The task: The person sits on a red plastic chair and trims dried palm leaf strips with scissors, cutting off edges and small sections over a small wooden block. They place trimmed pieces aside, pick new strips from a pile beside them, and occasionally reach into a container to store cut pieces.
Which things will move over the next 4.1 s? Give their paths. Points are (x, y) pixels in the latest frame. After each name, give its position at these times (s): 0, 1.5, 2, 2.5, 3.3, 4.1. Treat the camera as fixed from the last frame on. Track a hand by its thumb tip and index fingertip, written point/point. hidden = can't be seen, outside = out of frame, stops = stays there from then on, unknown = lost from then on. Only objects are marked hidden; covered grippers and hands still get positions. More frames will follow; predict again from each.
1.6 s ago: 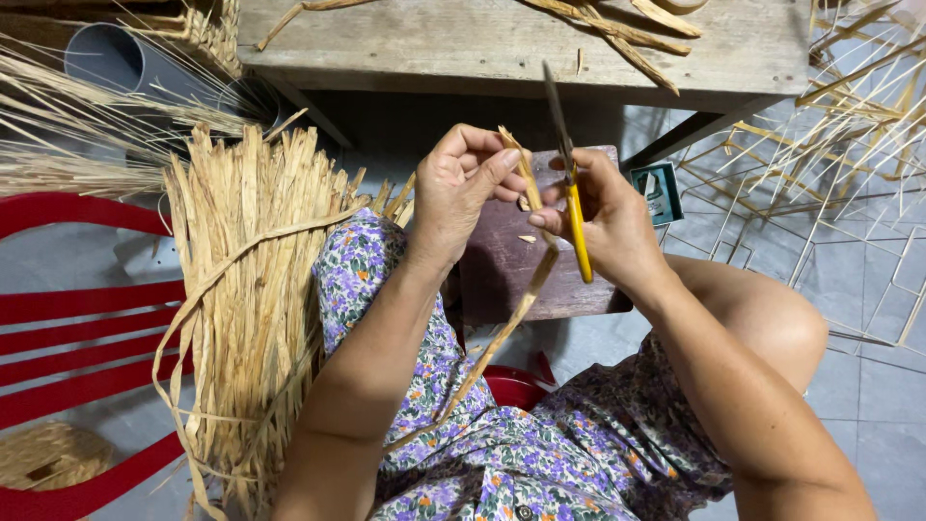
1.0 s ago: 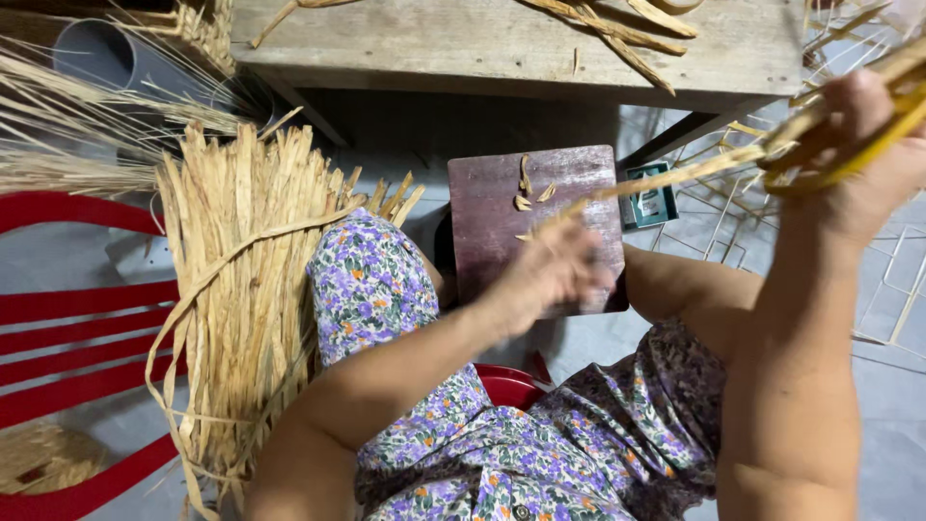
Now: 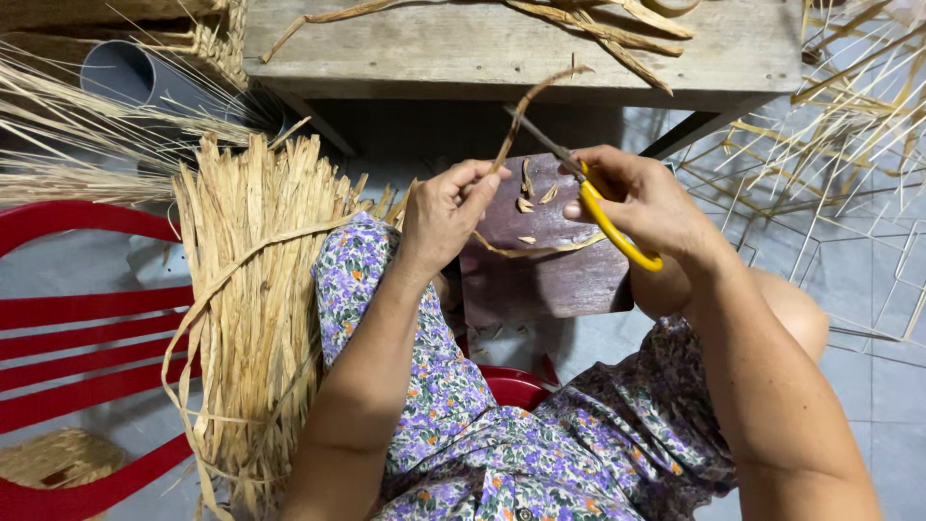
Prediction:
yellow-handled scissors: (590, 191) hidden (568, 161) (659, 122) (592, 208) (614, 155)
dried palm leaf strip: (223, 275) (223, 275) (199, 219) (409, 262) (378, 289) (412, 288)
left hand: (495, 177)/(502, 169) (232, 260)/(228, 250) (270, 197)/(271, 194) (491, 211)/(497, 199) (506, 158)/(497, 149) (582, 239)/(563, 222)

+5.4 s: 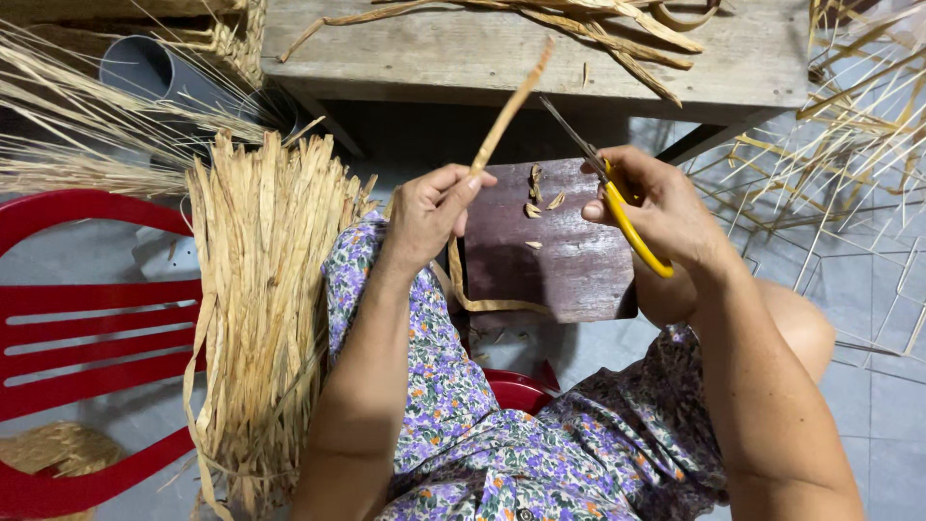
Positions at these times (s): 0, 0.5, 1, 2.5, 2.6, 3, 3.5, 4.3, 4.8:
yellow-handled scissors: (611, 191) (603, 192) (587, 196) outside (628, 14) (643, 77) (650, 201) (658, 136) (668, 152)
dried palm leaf strip: (454, 249) (455, 264) (444, 266) (604, 10) hidden hidden hidden hidden hidden
dried palm leaf strip: hidden hidden hidden hidden hidden hidden (220, 270) (432, 226) (445, 260)
left hand: (477, 181)/(490, 183) (492, 199)/(502, 207) (482, 194)/(495, 207) (358, 132)/(320, 86) (359, 136)/(325, 90) (421, 150)/(421, 128) (262, 235)/(238, 236) (491, 193)/(492, 177) (606, 185)/(603, 170)
right hand: (585, 213)/(590, 169) (580, 206)/(579, 200) (561, 206)/(565, 204) outside outside (635, 88)/(650, 60) (638, 221)/(647, 187) (625, 168)/(642, 105) (620, 174)/(648, 123)

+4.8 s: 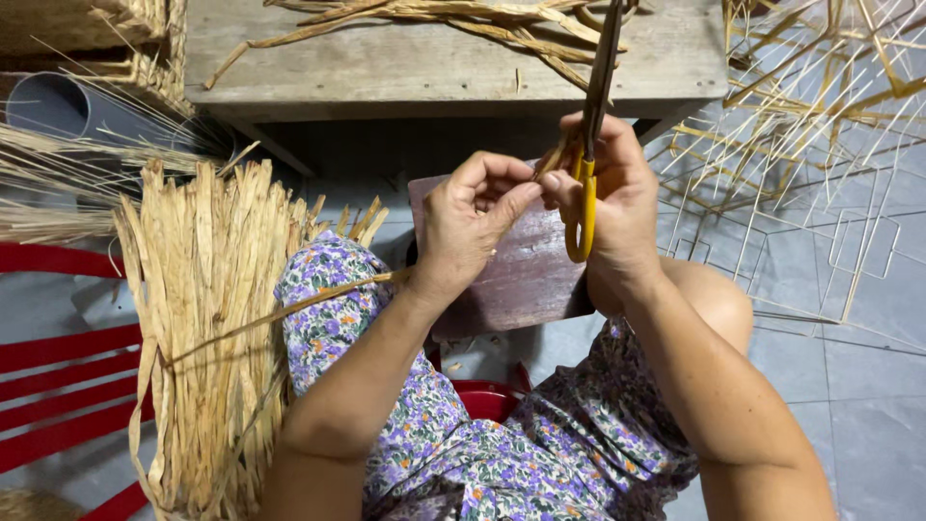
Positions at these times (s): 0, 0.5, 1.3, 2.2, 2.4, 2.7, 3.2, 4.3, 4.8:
yellow-handled scissors: (587, 152) (527, 221) (530, 203) (606, 184) (584, 203) (588, 203) (594, 199) outside (565, 175)
dried palm leaf strip: (383, 278) (380, 293) (376, 296) (401, 190) (442, 206) (454, 225) (455, 255) hidden outside
left hand: (536, 188)/(532, 174) (477, 177)/(477, 158) (486, 185)/(484, 171) (390, 179)/(415, 175) (440, 215)/(449, 207) (448, 239)/(454, 226) (454, 258)/(458, 251) (320, 190)/(298, 147) (138, 287)/(119, 285)
right hand: (544, 178)/(567, 125) (491, 244)/(519, 174) (497, 231)/(509, 198) (585, 198)/(613, 156) (559, 224)/(562, 172) (562, 229)/(560, 180) (567, 213)/(562, 190) outside (566, 188)/(558, 154)

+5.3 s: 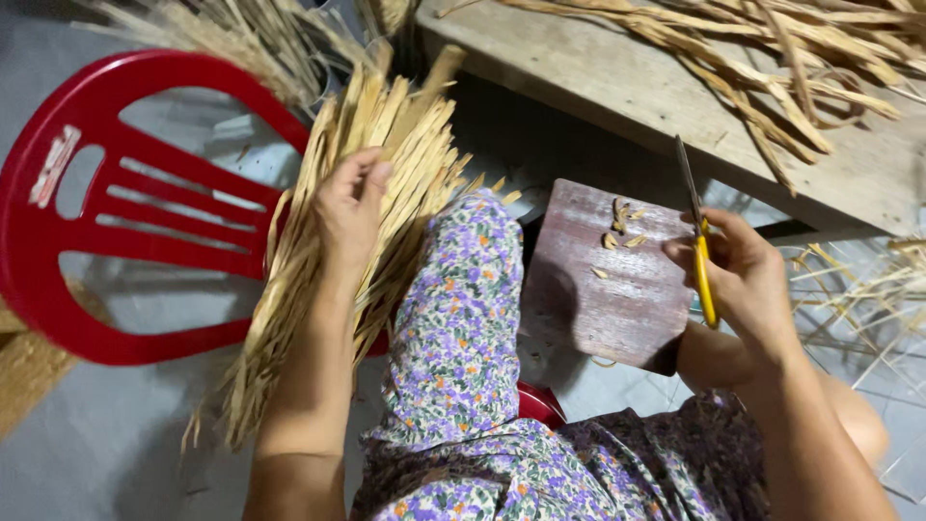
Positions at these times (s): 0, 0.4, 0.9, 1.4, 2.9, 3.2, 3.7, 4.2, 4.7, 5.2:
yellow-handled scissors: (700, 239) (801, 227) (867, 246) (772, 239) (707, 247) (849, 245) (880, 265) (751, 274) (719, 280) (717, 275)
dried palm leaf strip: (354, 174) (565, 209) (624, 252) (597, 302) (509, 295) (644, 277) (631, 200) (589, 251) (569, 291) (563, 296)
left hand: (385, 163)/(381, 150) (631, 205)/(638, 184) (714, 242)/(720, 235) (729, 226)/(722, 219) (693, 218)/(690, 213) (698, 358)/(696, 340) (531, 117)/(546, 97) (632, 203)/(647, 207) (634, 253)/(634, 270) (625, 256)/(620, 281)
right hand: (676, 250)/(687, 218) (754, 236)/(798, 195) (811, 230)/(861, 207) (723, 245)/(765, 205) (673, 250)/(696, 221) (810, 230)/(845, 223) (838, 265)/(876, 250) (726, 288)/(731, 243) (700, 294)/(691, 260) (693, 294)/(682, 259)

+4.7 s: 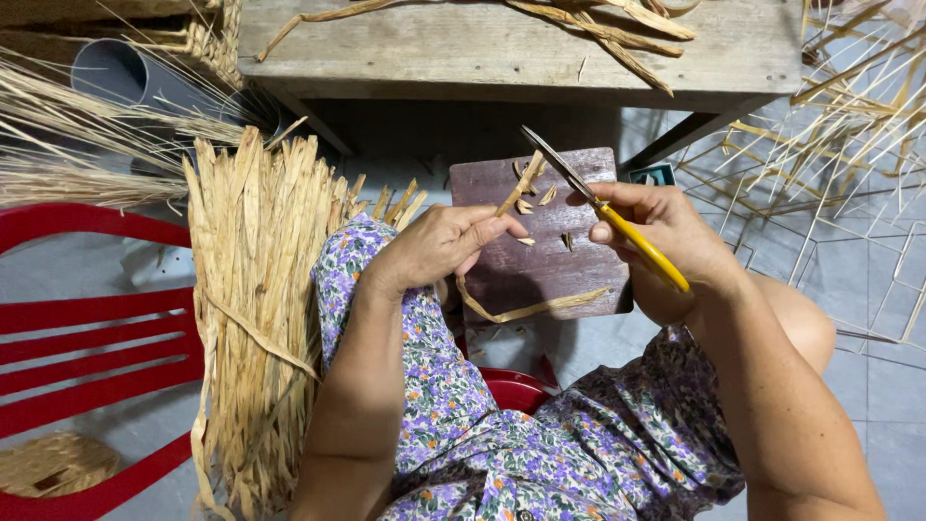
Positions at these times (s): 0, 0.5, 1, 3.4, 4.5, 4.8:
yellow-handled scissors: (606, 213) (595, 212) (553, 228) (472, 197) (392, 188) (393, 184)
dried palm leaf strip: (463, 282) (459, 290) (478, 248) hidden hidden hidden
left hand: (506, 224)/(522, 235) (496, 231)/(511, 252) (432, 174)/(477, 186) unknown
right hand: (592, 234)/(577, 202) (578, 240)/(563, 207) (528, 266)/(527, 206) (476, 203)/(469, 177) (398, 198)/(389, 176) (404, 198)/(395, 178)

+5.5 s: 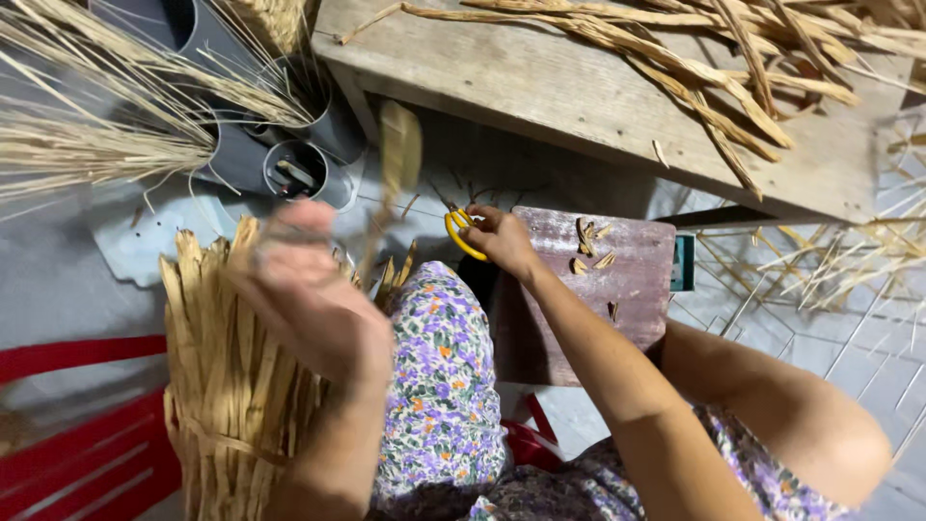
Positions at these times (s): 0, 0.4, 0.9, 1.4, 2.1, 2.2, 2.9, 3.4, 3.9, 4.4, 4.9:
yellow-handled scissors: (459, 224) (407, 196) (330, 174) (298, 193) (295, 189) (295, 189) (295, 189) (295, 189) (295, 189) (295, 189) hidden
grey and gold scissors: (362, 217) (446, 280) (447, 283) (421, 260) (406, 243) (441, 256) (642, 403) (569, 388) (684, 346) (699, 354) (679, 365)
red plastic chair with slatted back: (109, 456) (109, 456) (109, 456) (109, 456) (109, 456) (109, 456) (109, 456) (109, 456) (109, 456) (69, 457) (108, 343)
bundle of dried palm leaf strips: (246, 384) (246, 384) (246, 384) (246, 384) (246, 384) (246, 384) (246, 384) (246, 384) (246, 384) (262, 375) (313, 302)
left hand: (295, 247)/(311, 236) (486, 385)/(466, 359) (523, 381)/(491, 353) (484, 355)/(462, 333) (372, 269)/(380, 257) (369, 266)/(384, 250) (645, 348)/(656, 320) (624, 425)/(646, 414) (89, 468)/(11, 460) outside outside
right hand: (457, 227)/(459, 204) (406, 196)/(396, 189) (326, 175)/(328, 190) (287, 171)/(296, 194) (450, 227)/(438, 209) (494, 238)/(482, 214) (663, 436)/(644, 400) (620, 394)/(588, 386) (659, 393)/(665, 360) (697, 409)/(712, 345) (681, 412)/(681, 341)

